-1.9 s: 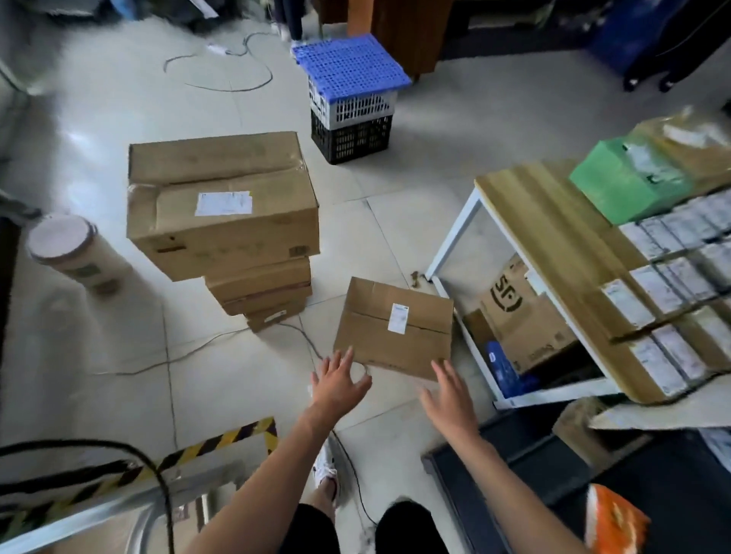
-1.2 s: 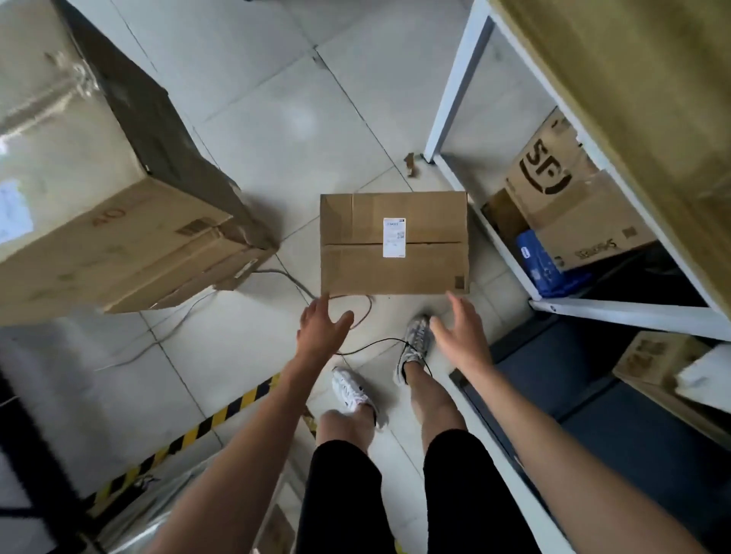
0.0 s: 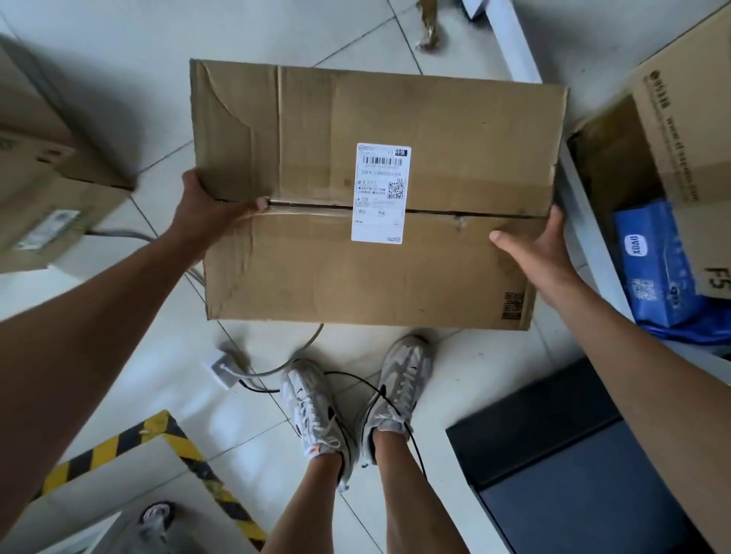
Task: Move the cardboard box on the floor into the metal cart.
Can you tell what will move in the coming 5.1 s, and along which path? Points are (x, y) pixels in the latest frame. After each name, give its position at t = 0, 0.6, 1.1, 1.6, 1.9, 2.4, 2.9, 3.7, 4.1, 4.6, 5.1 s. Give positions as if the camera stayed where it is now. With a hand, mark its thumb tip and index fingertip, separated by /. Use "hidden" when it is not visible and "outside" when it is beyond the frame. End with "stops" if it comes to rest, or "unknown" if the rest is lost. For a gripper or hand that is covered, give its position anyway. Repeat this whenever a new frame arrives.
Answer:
large plain cardboard box with white label: (377, 200) (393, 415) hidden hidden hidden hidden hidden outside outside outside outside
left hand: (266, 203)/(210, 175) outside unknown
right hand: (493, 233)/(546, 201) outside unknown

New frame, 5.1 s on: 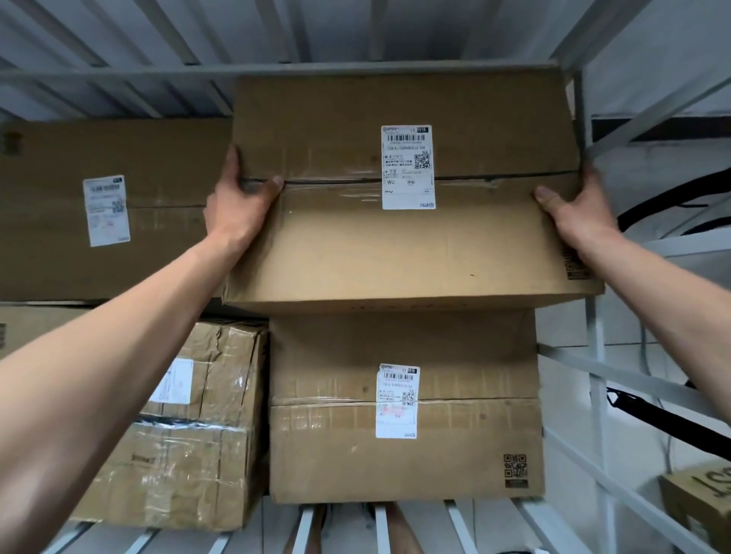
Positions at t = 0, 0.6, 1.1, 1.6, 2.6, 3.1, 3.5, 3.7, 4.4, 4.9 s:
large plain cardboard box with white label: (408, 188) (409, 186) (403, 203) (400, 189) stops
left hand: (278, 174)/(232, 144) (278, 174)/(228, 141) (347, 261)/(316, 214) (365, 334)/(339, 276) (344, 436)/(338, 381) (197, 460)/(164, 390) (131, 486)/(110, 397) (141, 474)/(119, 387) outside/(106, 427) unknown
right hand: (536, 182)/(574, 158) (539, 185)/(581, 153) (470, 256)/(496, 221) (461, 312)/(503, 259) (425, 431)/(444, 376) (196, 478)/(215, 411) (164, 485)/(181, 407) (177, 470)/(189, 395) (164, 551)/(215, 423) unknown

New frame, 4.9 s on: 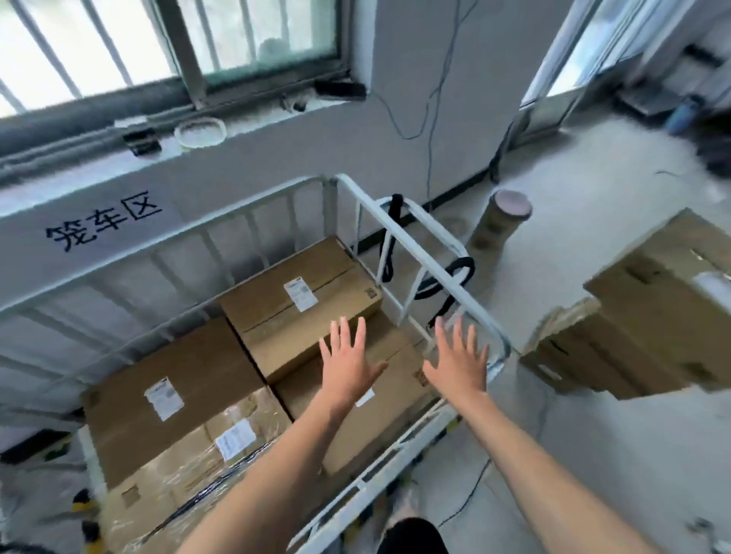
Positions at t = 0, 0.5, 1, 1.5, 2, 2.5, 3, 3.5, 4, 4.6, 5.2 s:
cardboard box with red 40 and green print: (674, 297) (674, 297) (674, 297) (674, 297) (681, 302) (694, 317) (601, 269) (449, 353) (401, 332) (356, 376) (362, 384)
left hand: (387, 360)/(360, 316) (671, 394)/(658, 332) outside (714, 257)/(688, 227) (692, 241)/(672, 228) (716, 258)/(679, 237) (638, 250)/(586, 233) (441, 401)/(393, 405) (354, 367)/(313, 369) (316, 388)/(283, 392) (323, 395)/(297, 403)
right hand: (424, 357)/(444, 314) (719, 421)/outside outside outside outside outside outside (568, 301)/(566, 285) (504, 282)/(506, 268) (409, 325)/(418, 314) (401, 334)/(410, 320)

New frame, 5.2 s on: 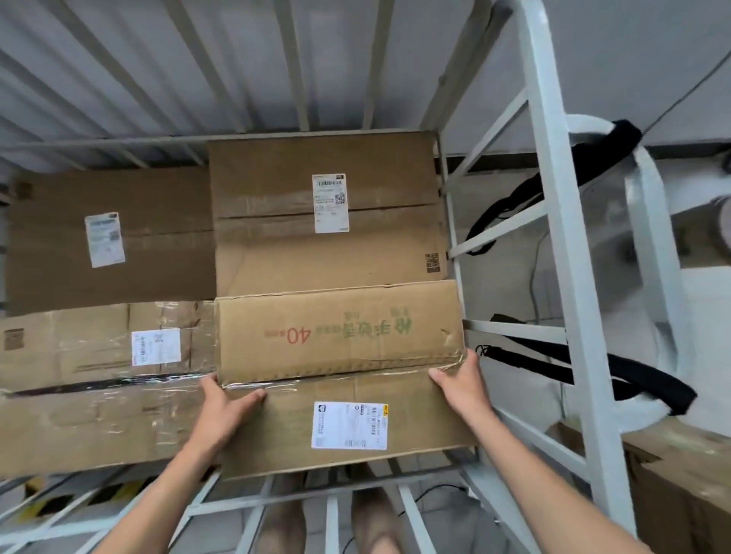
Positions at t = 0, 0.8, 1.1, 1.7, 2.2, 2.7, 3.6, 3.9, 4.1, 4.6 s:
cardboard box with red 40 and green print: (343, 377) (358, 371) stops
square cardboard box with round logo: (691, 503) (691, 503) (691, 503) (691, 503) (691, 503) (691, 503) (643, 513) (684, 521) outside outside
left hand: (262, 395)/(225, 381) (287, 389)/(239, 349) (355, 433)/(314, 354) outside outside outside outside outside outside unknown
right hand: (432, 372)/(459, 352) (438, 368)/(480, 338) (413, 417)/(470, 365) outside outside outside outside outside outside outside

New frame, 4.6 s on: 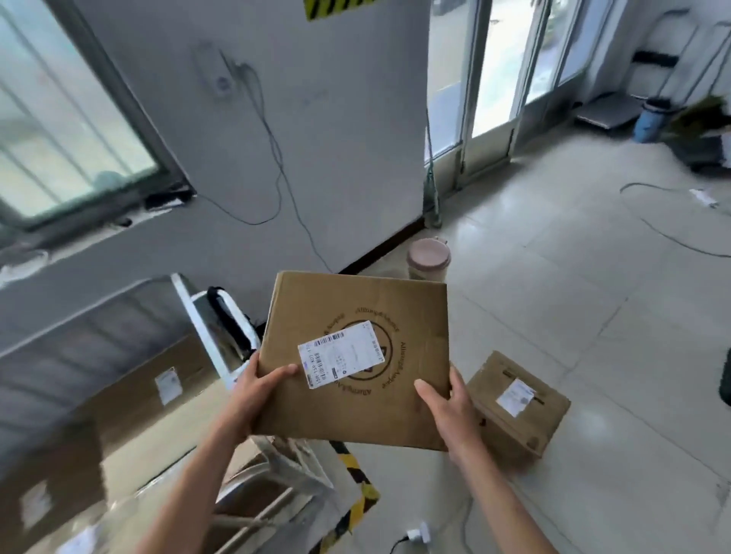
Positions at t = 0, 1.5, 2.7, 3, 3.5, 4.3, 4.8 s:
square cardboard box with round logo: (354, 358) outside outside outside (12, 457) outside outside
left hand: (300, 366)/(282, 351) outside outside outside outside outside outside
right hand: (414, 380)/(438, 361) outside outside/(14, 431) (7, 461)/(24, 444) (45, 442)/(64, 425) outside outside/(25, 440)

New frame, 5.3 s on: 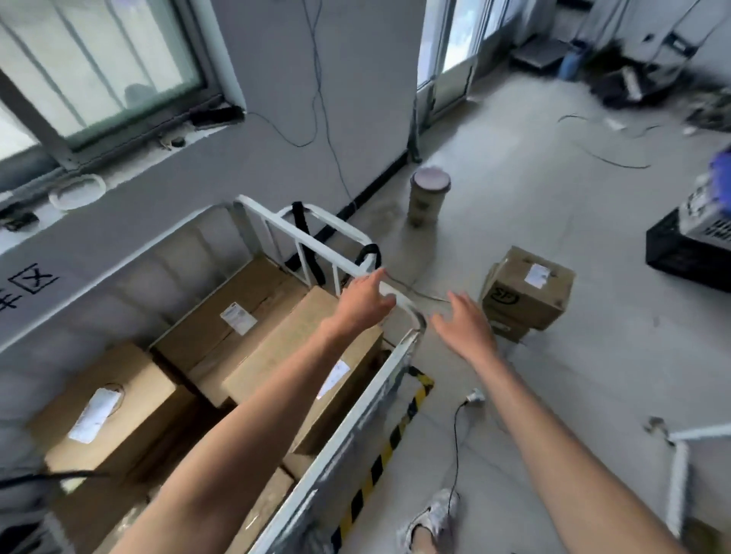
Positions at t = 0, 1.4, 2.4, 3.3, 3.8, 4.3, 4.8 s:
small SF cardboard box with black print: (530, 288) (530, 288) (534, 295) (550, 266) (528, 211) (438, 282) (383, 374)
left hand: (391, 298)/(381, 268) (571, 238)/(560, 232) (526, 271)/(511, 269) (548, 242)/(529, 243) (547, 188)/(512, 199) (479, 277)/(444, 309) (411, 411)/(373, 448)
right hand: (432, 311)/(448, 290) (598, 260)/(603, 261) (552, 288)/(577, 292) (594, 255)/(603, 270) (602, 199)/(607, 194) (517, 248)/(502, 230) (461, 342)/(443, 305)

